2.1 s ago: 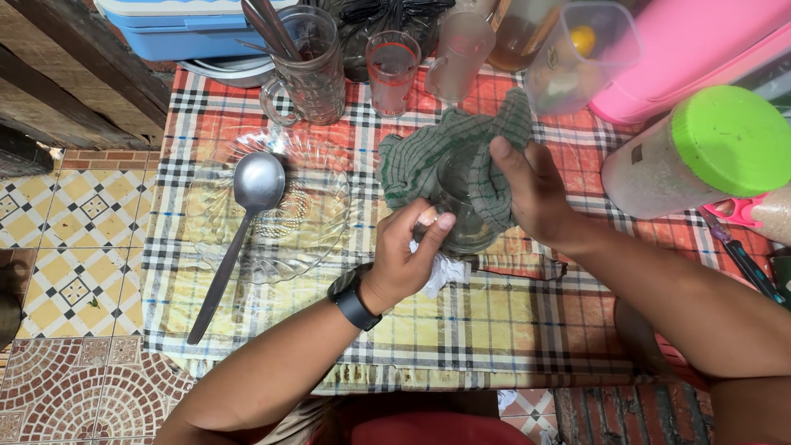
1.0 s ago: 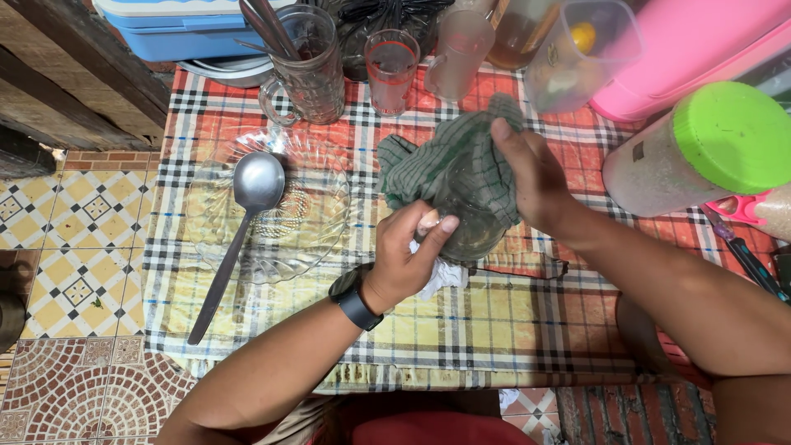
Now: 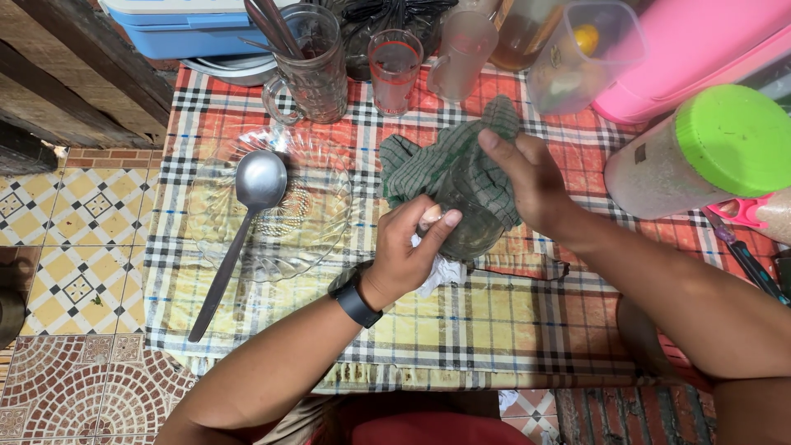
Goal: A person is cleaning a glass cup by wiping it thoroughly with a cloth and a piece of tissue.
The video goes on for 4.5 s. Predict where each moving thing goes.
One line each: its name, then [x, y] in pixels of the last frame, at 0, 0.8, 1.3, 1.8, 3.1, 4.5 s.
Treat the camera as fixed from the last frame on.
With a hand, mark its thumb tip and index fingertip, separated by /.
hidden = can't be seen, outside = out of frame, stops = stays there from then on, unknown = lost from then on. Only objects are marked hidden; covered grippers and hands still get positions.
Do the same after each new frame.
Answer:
left hand: [454, 214]/[433, 232] [451, 207]/[435, 229] [453, 207]/[435, 227] [451, 203]/[432, 224] stops
right hand: [483, 134]/[487, 181] [478, 110]/[465, 139] [484, 111]/[455, 133] [484, 109]/[463, 124] [460, 108]/[481, 122] [465, 115]/[478, 131]

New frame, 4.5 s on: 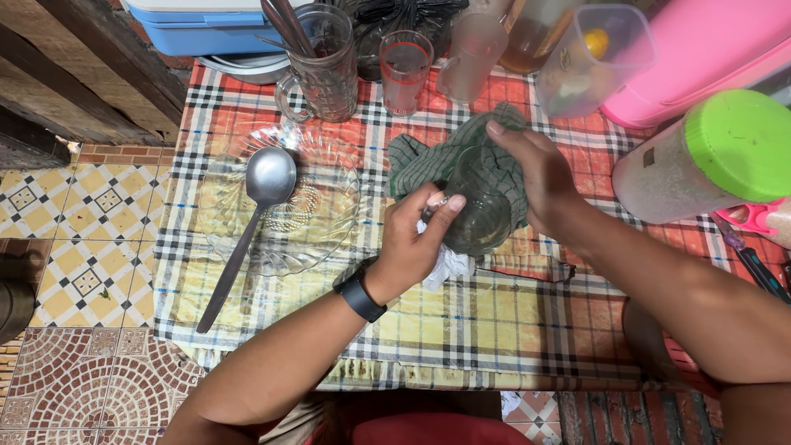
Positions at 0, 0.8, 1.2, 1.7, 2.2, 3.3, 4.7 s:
right hand: [474, 115]/[487, 131] [478, 126]/[488, 142] [464, 121]/[479, 132] [472, 148]/[469, 151] [497, 130]/[498, 182] [487, 120]/[474, 132] [485, 124]/[479, 139]

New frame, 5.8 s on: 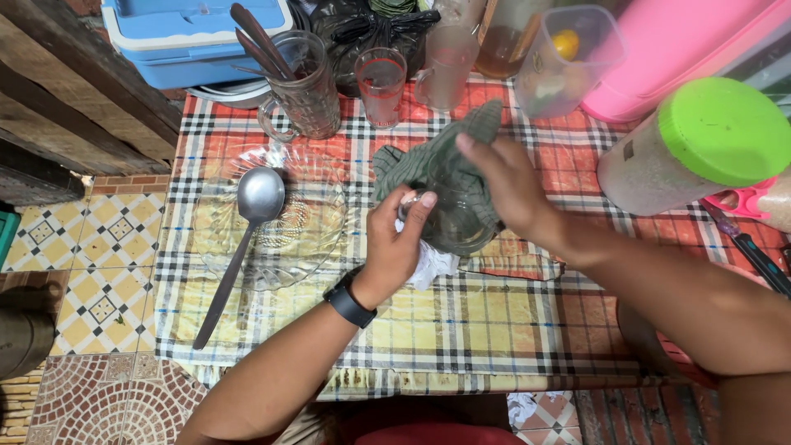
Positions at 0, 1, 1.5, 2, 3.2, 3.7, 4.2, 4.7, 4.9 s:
right hand: [454, 133]/[443, 157] [477, 116]/[453, 136] [479, 113]/[451, 128] [470, 120]/[448, 139] [460, 130]/[446, 142] stops

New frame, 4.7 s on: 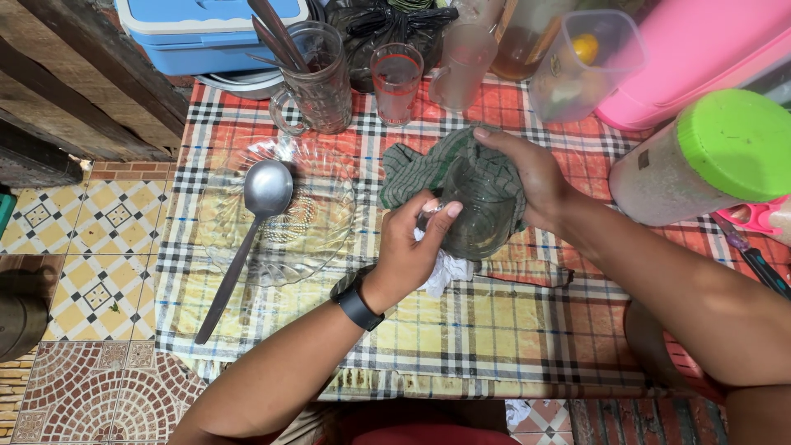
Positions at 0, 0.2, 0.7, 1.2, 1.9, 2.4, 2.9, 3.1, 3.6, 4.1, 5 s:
right hand: [471, 133]/[457, 142] [474, 136]/[459, 144] [472, 137]/[457, 145] [474, 137]/[461, 142] [483, 123]/[476, 147] [475, 119]/[460, 141] [477, 118]/[459, 139] [474, 121]/[457, 141] [476, 121]/[458, 139] [474, 125]/[461, 140] [473, 123]/[486, 139]

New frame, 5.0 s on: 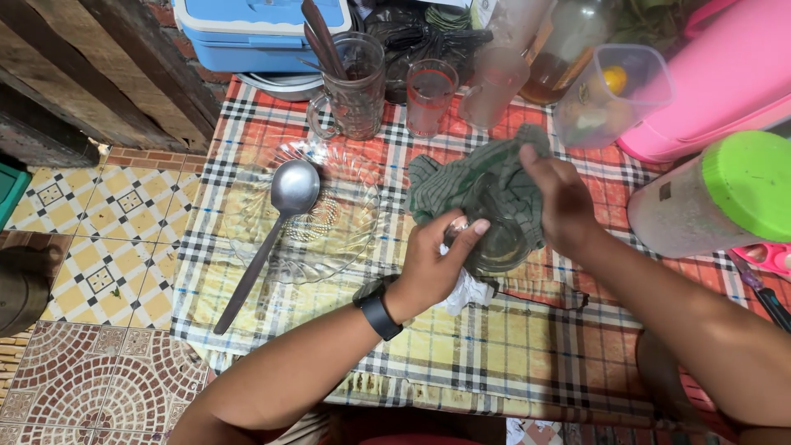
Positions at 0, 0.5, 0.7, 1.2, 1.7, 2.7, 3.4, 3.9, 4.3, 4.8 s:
clear glass mug: [498, 226] [514, 232] [514, 233] [515, 232] stops
green striped cloth: [478, 180] [477, 196] stops
left hand: [483, 225]/[461, 252] [498, 238]/[467, 260] [498, 239]/[469, 260] [499, 240]/[470, 260] [505, 247]/[475, 264] stops
right hand: [506, 145]/[512, 161] [493, 159]/[483, 175] [500, 162]/[486, 179] [504, 161]/[479, 186] [499, 171]/[488, 192] [499, 169]/[479, 190] stops

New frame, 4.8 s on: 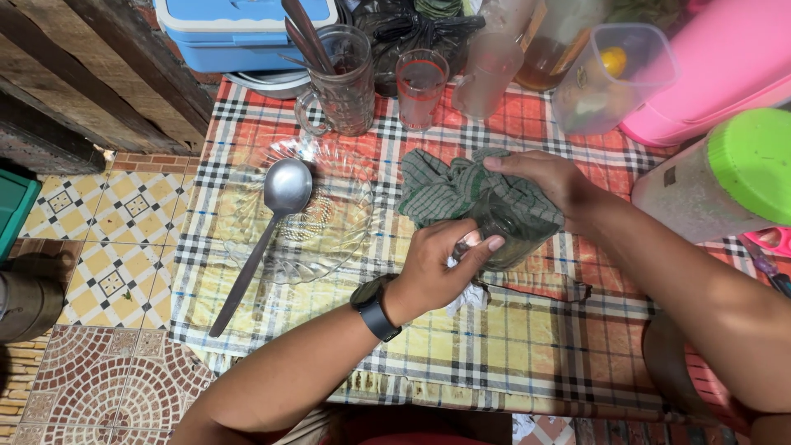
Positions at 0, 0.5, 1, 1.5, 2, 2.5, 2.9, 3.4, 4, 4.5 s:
right hand: [498, 159]/[477, 181] [495, 160]/[477, 181] [486, 158]/[464, 189] [490, 154]/[474, 178] [487, 163]/[483, 172] [482, 142]/[491, 153] [482, 157]/[485, 163] [478, 162]/[480, 168] [472, 148]/[486, 153] [488, 155]/[484, 164]

